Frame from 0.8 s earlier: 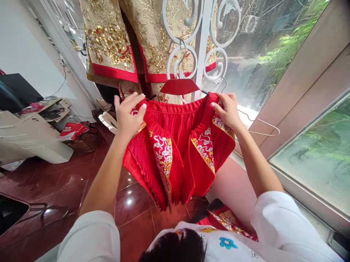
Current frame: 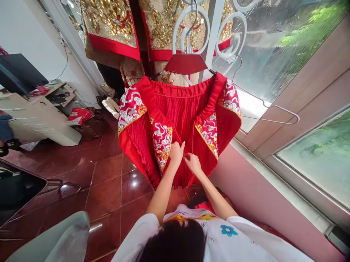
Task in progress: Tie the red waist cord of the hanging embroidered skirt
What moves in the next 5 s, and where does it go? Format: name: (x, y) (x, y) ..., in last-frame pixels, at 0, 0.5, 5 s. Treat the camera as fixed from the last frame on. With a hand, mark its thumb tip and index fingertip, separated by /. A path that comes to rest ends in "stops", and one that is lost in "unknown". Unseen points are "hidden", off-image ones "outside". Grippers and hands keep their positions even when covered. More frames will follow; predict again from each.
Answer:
left hand: (182, 143)/(180, 147) (176, 158)/(175, 163) (182, 160)/(184, 161)
right hand: (185, 159)/(183, 157) (182, 160)/(181, 160) (184, 146)/(184, 151)

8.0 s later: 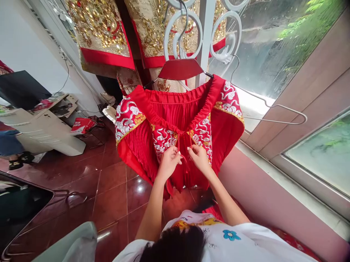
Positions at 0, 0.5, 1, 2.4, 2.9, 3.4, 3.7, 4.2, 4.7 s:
red embroidered pleated skirt: (182, 135) (182, 135) (182, 135) (182, 135) (182, 137) (180, 137) (182, 142) stops
red waist cord: (184, 147) (187, 154) (188, 157) (190, 159) (188, 136) (180, 114) (179, 114) (183, 115) (188, 113)
left hand: (182, 153)/(179, 155) (184, 154)/(184, 156) (188, 161)/(193, 159) (185, 159)/(183, 159) (131, 151)/(120, 151) unknown
right hand: (187, 147)/(192, 155) (193, 157)/(196, 158) (190, 164)/(193, 164) (194, 154)/(196, 164) (230, 134)/(233, 134) (240, 111)/(244, 114) (216, 114)/(208, 105) (196, 108)/(193, 113) (202, 107)/(207, 112)

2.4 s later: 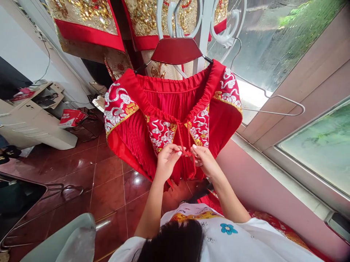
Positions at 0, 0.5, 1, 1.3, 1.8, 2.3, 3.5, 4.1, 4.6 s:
red waist cord: (186, 151) (185, 127) (176, 105) (175, 103) (180, 106) (185, 103) (182, 94) (182, 100) (184, 102)
left hand: (181, 151)/(179, 152) (123, 143)/(111, 143) unknown
right hand: (191, 146)/(192, 156) (229, 125)/(231, 126) (239, 101)/(243, 105) (214, 104)/(206, 95) (193, 98)/(190, 103) (200, 96)/(205, 102) (186, 93)/(180, 93) (188, 97)/(186, 101) (188, 100)/(190, 102)

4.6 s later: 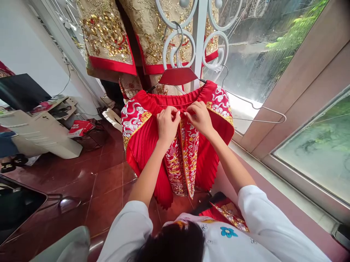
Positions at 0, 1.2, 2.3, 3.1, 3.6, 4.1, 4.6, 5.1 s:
red waist cord: (182, 114) (184, 114) (182, 115) (179, 116) (179, 117) (172, 120) (169, 118) (171, 116)
left hand: (176, 113)/(177, 113) (176, 115)/(176, 113) (178, 123)/(170, 120) (169, 121)/(165, 114) (169, 128)/(168, 124) (159, 128)/(158, 125) (155, 127)/(152, 124) (154, 119)/(154, 113)
right hand: (186, 112)/(188, 114) (195, 110)/(193, 111) (192, 124)/(192, 124) (197, 120)/(196, 124) (194, 124)/(193, 127) (188, 121)/(189, 124) (190, 112)/(192, 119) (190, 112)/(192, 116)

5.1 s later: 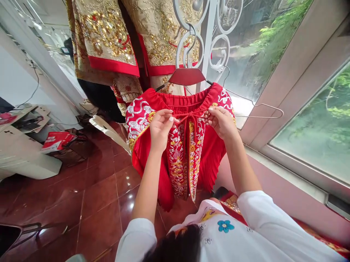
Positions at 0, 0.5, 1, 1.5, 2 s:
red waist cord: (190, 115) (191, 112) (194, 112) (193, 113) (201, 106)
left hand: (175, 118)/(172, 113) (177, 117)/(173, 113) (179, 119)/(174, 118) (180, 116)/(175, 114) (195, 106)/(191, 102)
right hand: (207, 110)/(208, 113) (207, 112)/(210, 114) (216, 105)/(214, 107) (209, 109)/(212, 117) (226, 88)/(214, 98)

